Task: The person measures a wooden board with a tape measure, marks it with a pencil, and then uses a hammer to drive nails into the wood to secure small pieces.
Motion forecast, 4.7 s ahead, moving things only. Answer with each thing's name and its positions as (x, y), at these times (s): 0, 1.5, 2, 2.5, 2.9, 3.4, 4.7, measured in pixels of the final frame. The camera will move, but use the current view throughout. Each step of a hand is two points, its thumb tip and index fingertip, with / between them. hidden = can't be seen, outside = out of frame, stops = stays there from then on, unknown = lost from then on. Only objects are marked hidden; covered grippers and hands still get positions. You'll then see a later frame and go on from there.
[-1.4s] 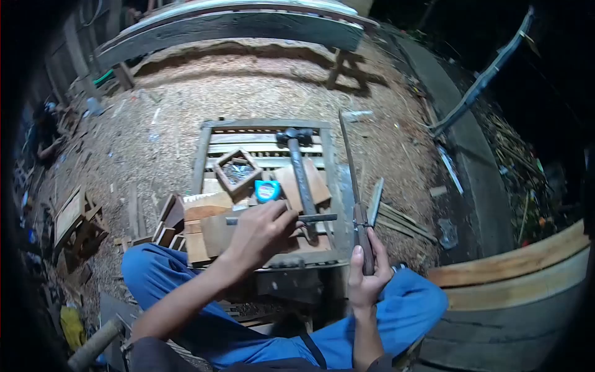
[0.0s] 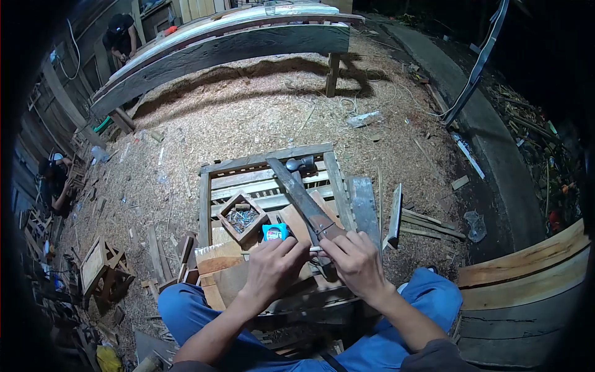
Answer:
long thin wooden stick: (290, 251) (290, 242) (294, 248) (288, 243) (283, 239) (278, 234) (278, 234)
short wooden stick piece: (323, 249) (317, 239) (330, 246) (339, 243) hidden hidden hidden
grey-brown plywood board: (249, 277) (249, 277) (249, 277) (249, 277) (249, 277) (263, 275) (271, 294)
left hand: (305, 257)/(305, 246) (297, 247)/(300, 233) (297, 257)/(313, 241) (293, 249)/(301, 233) (293, 255)/(298, 232) (276, 299)/(268, 260) (280, 315)/(273, 276)
right hand: (329, 254)/(324, 243) (323, 252)/(324, 242) (332, 254)/(333, 242) (336, 249)/(337, 237) (333, 251)/(335, 239) (314, 257)/(315, 244) (300, 278)/(290, 260)

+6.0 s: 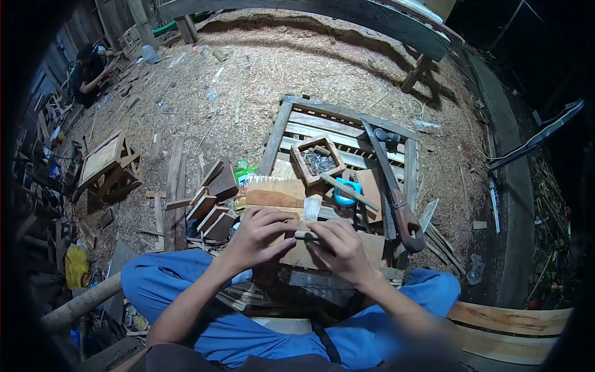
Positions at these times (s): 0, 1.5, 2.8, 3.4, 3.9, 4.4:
right hand: (312, 245)/(311, 224) (321, 240)/(321, 226) stops

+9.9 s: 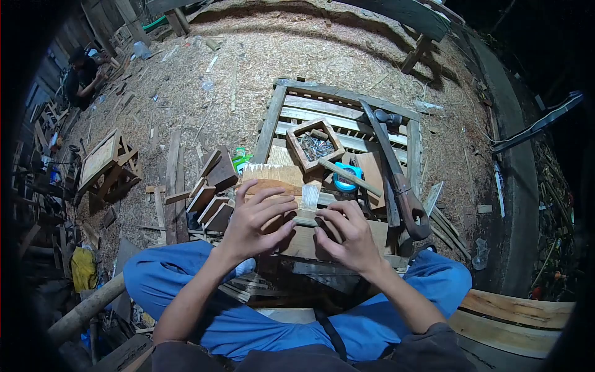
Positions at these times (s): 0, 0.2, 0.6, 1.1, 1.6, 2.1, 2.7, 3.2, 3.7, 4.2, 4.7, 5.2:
hand saw with brown handle: (397, 172) (397, 172) (397, 172) (397, 172) (397, 172) (397, 172) (397, 172) (397, 172) (397, 172) (396, 173) (411, 179) (407, 177)
long thin wooden stick: (350, 178) (350, 178) (349, 176) (360, 164) (353, 161) stops
left hand: (292, 224)/(295, 207) (301, 217)/(305, 201) (323, 203)/(330, 187) (313, 193)/(320, 177) (310, 190)/(317, 174) (309, 182)/(317, 164) (323, 154)/(322, 146) (331, 150)/(330, 143) (349, 176)/(352, 165) (351, 180)/(362, 167) (355, 181)/(362, 170) (351, 185)/(364, 176)
right hand: (319, 233)/(322, 213) (326, 225)/(329, 205) (359, 196)/(363, 178) (368, 190)/(368, 172) (346, 193)/(352, 170) (345, 192)/(349, 173) (343, 179)/(345, 164) (348, 180)/(350, 164) (387, 184)/(403, 159) (397, 196)/(417, 169) (406, 199)/(425, 177) (404, 193)/(415, 174)

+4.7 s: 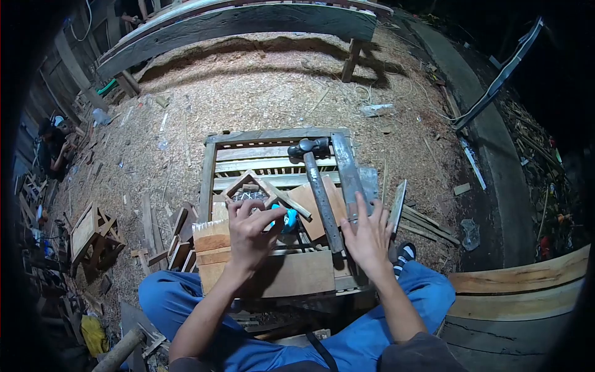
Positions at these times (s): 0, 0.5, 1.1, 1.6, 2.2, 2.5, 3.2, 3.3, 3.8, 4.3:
ball-peen hammer: (317, 184) (317, 184) (316, 182) (315, 177) (312, 168) (304, 203) (270, 239) (268, 240) (271, 244) (260, 249)
left hand: (281, 222)/(283, 211) (280, 227)/(288, 216) (282, 228)/(285, 213) (275, 230)/(280, 214) (261, 224)/(264, 210) (254, 247)/(253, 238) (247, 275)/(246, 259) (246, 273)/(246, 258) (243, 279)/(239, 265) (237, 290)/(231, 278)
right hand: (346, 221)/(362, 194) (341, 217)/(350, 195) (316, 222)/(330, 195) (318, 212)/(330, 195) (309, 227)/(322, 202) (301, 249)/(312, 227) (288, 275)/(291, 253) (286, 276)/(289, 253) (285, 279)/(289, 261) (271, 284)/(275, 266)

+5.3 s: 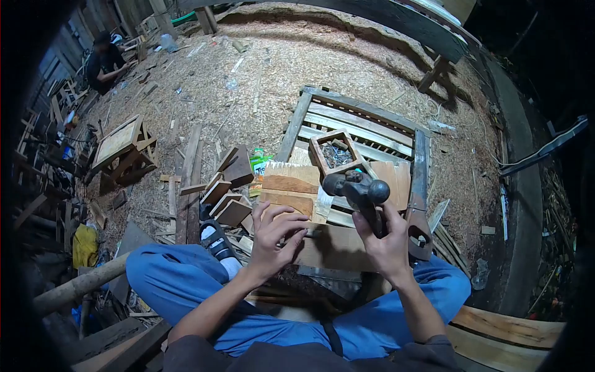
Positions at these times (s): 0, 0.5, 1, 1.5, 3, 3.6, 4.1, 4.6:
ball-peen hammer: (363, 202) (358, 210) (357, 209) (353, 207) (340, 235) (341, 236) (339, 237) (338, 239)
right hand: (354, 219)/(364, 202) (350, 224)/(360, 209) (349, 224)/(358, 209) (345, 223)/(354, 207) (339, 244)/(343, 230) (337, 247)/(341, 231) stops

